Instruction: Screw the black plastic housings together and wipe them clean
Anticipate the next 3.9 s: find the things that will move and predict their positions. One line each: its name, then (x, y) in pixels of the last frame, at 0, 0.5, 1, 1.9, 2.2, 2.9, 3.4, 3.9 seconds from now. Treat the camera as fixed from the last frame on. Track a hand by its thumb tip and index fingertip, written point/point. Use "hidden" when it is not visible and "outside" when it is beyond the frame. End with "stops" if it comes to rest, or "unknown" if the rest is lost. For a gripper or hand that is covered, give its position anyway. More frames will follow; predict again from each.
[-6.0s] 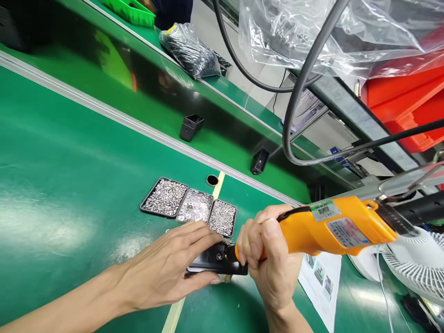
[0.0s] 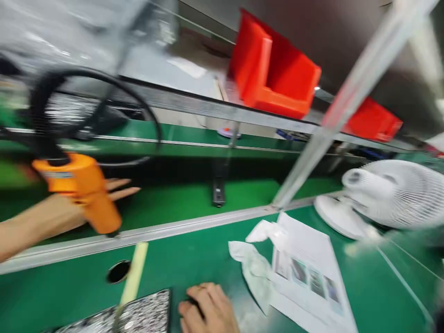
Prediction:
right hand: (192, 308)/(184, 308) (192, 311)/(178, 306) outside outside outside unknown

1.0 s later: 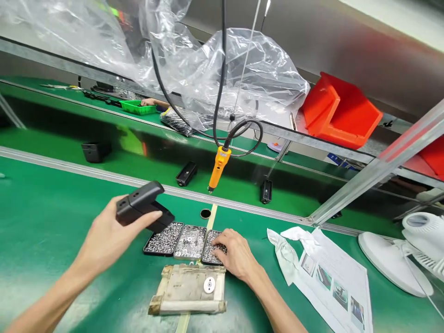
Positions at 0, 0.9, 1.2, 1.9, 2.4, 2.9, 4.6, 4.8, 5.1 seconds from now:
black plastic housing: (144, 206) (151, 229) (149, 230) (193, 266) (209, 274) (205, 282) (208, 285) stops
left hand: (158, 209)/(138, 200) (167, 236)/(143, 222) (166, 237)/(142, 220) (187, 257)/(202, 225) (194, 289)/(204, 256) (188, 299)/(199, 261) unknown
right hand: (214, 253)/(213, 247) (217, 291)/(208, 286) (216, 289)/(208, 284) (205, 275)/(199, 242) (228, 289)/(233, 254) (224, 307)/(225, 268) (243, 268)/(233, 256) unknown

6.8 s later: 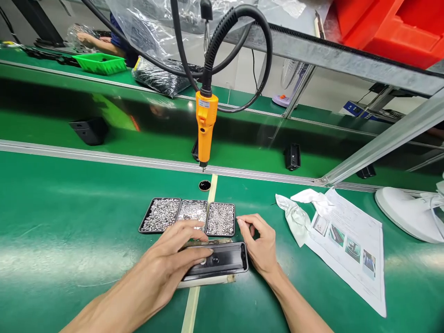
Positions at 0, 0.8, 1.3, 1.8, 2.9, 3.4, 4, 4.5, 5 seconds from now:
orange electric screwdriver: (205, 127) (205, 127) (205, 127) (205, 127) (205, 127) (214, 137) (224, 161) (203, 169) (203, 170)
black plastic housing: (214, 261) (213, 259) (216, 259) (215, 258) (203, 259) stops
small metal washer: (203, 262) (204, 259) hidden hidden (217, 259) stops
left hand: (192, 252)/(212, 255) (191, 253)/(206, 258) (201, 255)/(204, 262) (196, 271)/(208, 262) (170, 215)/(172, 220) (166, 211)/(169, 216) (186, 229)/(184, 222) (187, 232)/(188, 228) (189, 234)/(196, 218)
right hand: (241, 222)/(236, 222) (241, 217)/(237, 220) (240, 217)/(236, 220) (240, 218)/(236, 220) (240, 192)/(241, 189) (201, 139)/(211, 131) (214, 154)/(200, 157) (186, 170)/(179, 173) (178, 173)/(179, 173)

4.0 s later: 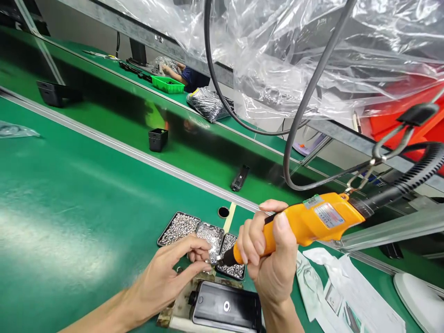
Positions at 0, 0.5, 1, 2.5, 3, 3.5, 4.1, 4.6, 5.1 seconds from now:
orange electric screwdriver: (300, 227) (288, 231) (278, 226) (250, 184) (256, 184) (277, 187) (320, 286) (314, 293) (299, 291)
right hand: (282, 211)/(268, 209) (258, 218)/(249, 217) (246, 216)/(242, 214) (234, 175)/(236, 181) (240, 173)/(242, 178) (257, 174)/(259, 180) (273, 259)/(268, 260) (267, 264)/(261, 265) (262, 270)/(255, 270)

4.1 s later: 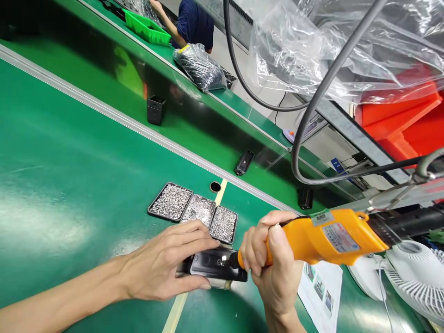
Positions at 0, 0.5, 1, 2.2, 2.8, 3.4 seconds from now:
orange electric screwdriver: (312, 240) (308, 245) (299, 245) (244, 145) stops
black plastic housing: (218, 264) (218, 264) (218, 267) (213, 237) (204, 218) (202, 216)
crumpled white wiping cloth: hidden hidden hidden (272, 225) (220, 215) (205, 222)
left hand: (207, 281)/(222, 248) (208, 281)/(221, 247) (208, 284)/(222, 244) (221, 231)/(223, 215) (207, 208)/(212, 210) (205, 211)/(208, 209)
right hand: (275, 220)/(269, 222) (267, 225)/(263, 226) (263, 230)/(257, 230) (276, 230)/(275, 219) (215, 240)/(214, 222) (212, 240)/(202, 240)

